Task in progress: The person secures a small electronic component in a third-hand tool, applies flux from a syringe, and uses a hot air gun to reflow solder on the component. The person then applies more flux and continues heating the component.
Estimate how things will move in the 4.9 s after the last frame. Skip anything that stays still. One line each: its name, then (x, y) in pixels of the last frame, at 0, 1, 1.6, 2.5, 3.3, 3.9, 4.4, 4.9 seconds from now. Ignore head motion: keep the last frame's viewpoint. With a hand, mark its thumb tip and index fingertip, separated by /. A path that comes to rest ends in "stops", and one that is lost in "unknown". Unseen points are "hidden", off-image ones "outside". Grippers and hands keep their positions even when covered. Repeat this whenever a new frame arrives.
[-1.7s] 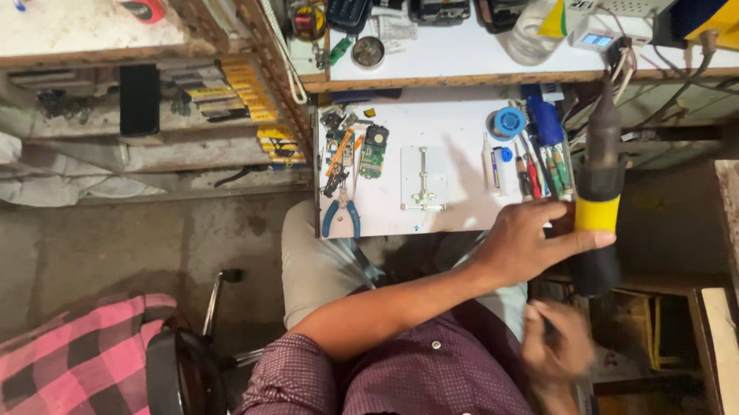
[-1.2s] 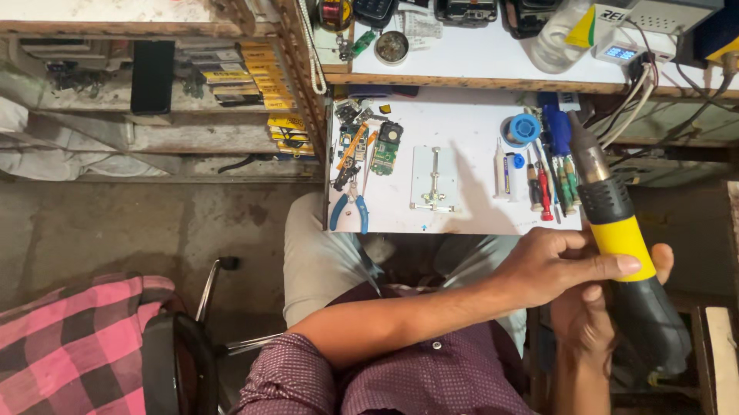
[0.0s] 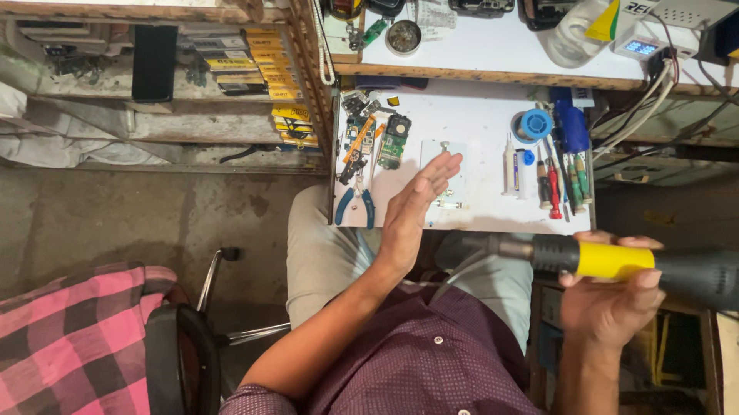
black and yellow hot air gun: (624, 263) (613, 254) (651, 248) (647, 244) (609, 204) (560, 178) (524, 171) (515, 168)
metal tweezers: (375, 157) (375, 157) (375, 157) (364, 148) (366, 169) (373, 179) (362, 180) (361, 180)
left hand: (421, 180)/(446, 154) (422, 179)/(462, 169) (383, 179)/(370, 178) (350, 130)/(350, 134) (371, 167)/(367, 162) (368, 176)/(365, 169) (367, 182)/(359, 172) (368, 183)/(362, 173)
right hand: (653, 283)/(623, 255) (629, 268)/(614, 246) (672, 279)/(654, 246) (648, 262)/(658, 235) (579, 201)/(607, 191) (530, 181)/(555, 166) (498, 176)/(509, 160) (490, 176)/(498, 164)

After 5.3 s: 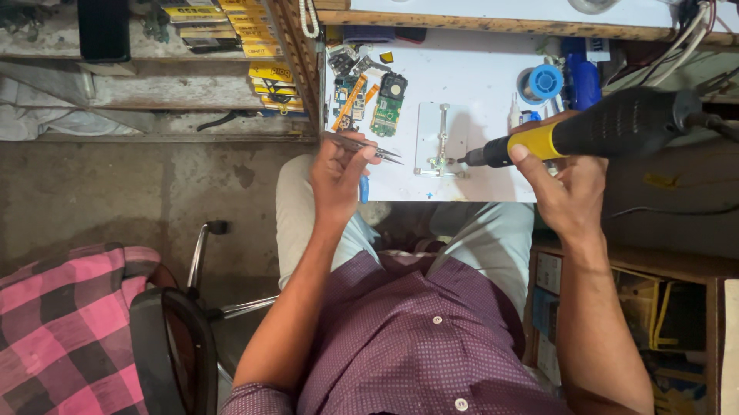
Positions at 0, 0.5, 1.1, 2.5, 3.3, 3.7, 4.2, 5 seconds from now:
black and yellow hot air gun: (546, 142) (540, 137) (530, 134) (509, 132) (552, 128) (553, 128) (553, 125) (544, 124)
metal tweezers: (360, 146) (352, 144) (345, 138) stops
left hand: (368, 152)/(360, 140) (360, 147)/(352, 135) (354, 143)/(344, 130) stops
right hand: (515, 152)/(523, 138) (509, 147)/(516, 131) (499, 147)/(507, 133) (483, 147)/(490, 128) (522, 136)/(534, 123) (523, 135)/(538, 123) (524, 134)/(538, 122) (515, 136)/(526, 119)

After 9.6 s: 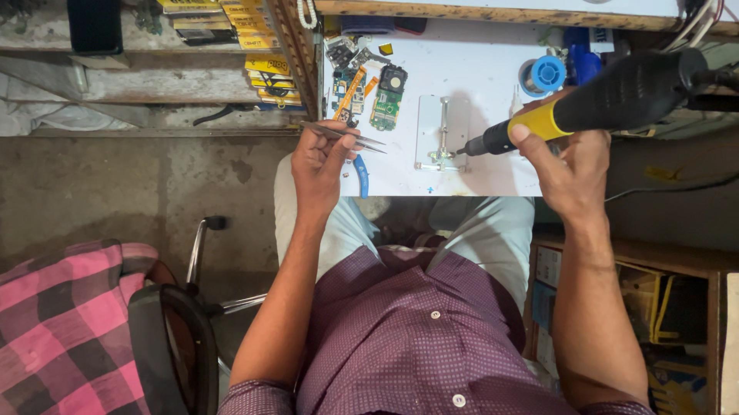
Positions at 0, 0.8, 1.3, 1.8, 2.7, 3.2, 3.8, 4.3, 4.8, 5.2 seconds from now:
black and yellow hot air gun: (546, 121) (565, 131) (567, 138) (553, 136) (539, 139) (541, 139) (553, 143) stops
metal tweezers: (344, 136) (388, 116) (411, 109) (410, 105) (408, 108) (408, 110) (411, 109) (424, 106) (433, 98) (432, 99)
left hand: (349, 139)/(342, 126) (392, 119)/(386, 105) (419, 113)/(414, 86) (419, 111)/(414, 85) (413, 113)/(410, 87) (413, 113)/(409, 87) (418, 118)/(415, 90) (433, 109)/(426, 83) (442, 106)/(436, 80) (441, 106)/(435, 80)
right hand: (518, 128)/(534, 117) (534, 141)/(547, 128) (536, 147)/(552, 132) (522, 147)/(535, 130) (510, 150)/(520, 134) (512, 149)/(524, 134) (524, 150)/(537, 133) stops

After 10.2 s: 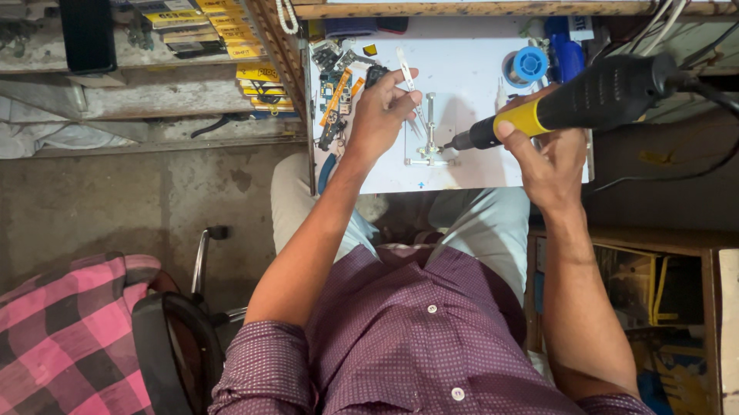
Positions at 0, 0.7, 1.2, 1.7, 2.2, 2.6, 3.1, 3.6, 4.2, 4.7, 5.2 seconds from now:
black and yellow hot air gun: (531, 118) (536, 121) (533, 121) (528, 121) (530, 123) (528, 124) (525, 123) (519, 123) (517, 124) (514, 124) (520, 124)
metal tweezers: (411, 89) (435, 94) stops
left hand: (419, 97)/(415, 74) (441, 101)/(437, 80) (441, 103)/(438, 83) stops
right hand: (503, 127)/(519, 110) (508, 129)/(523, 112) (504, 130)/(520, 113) (500, 130)/(516, 116) (503, 132)/(516, 117) (501, 133)/(514, 119) (499, 133)/(513, 115) (494, 133)/(508, 115) stops

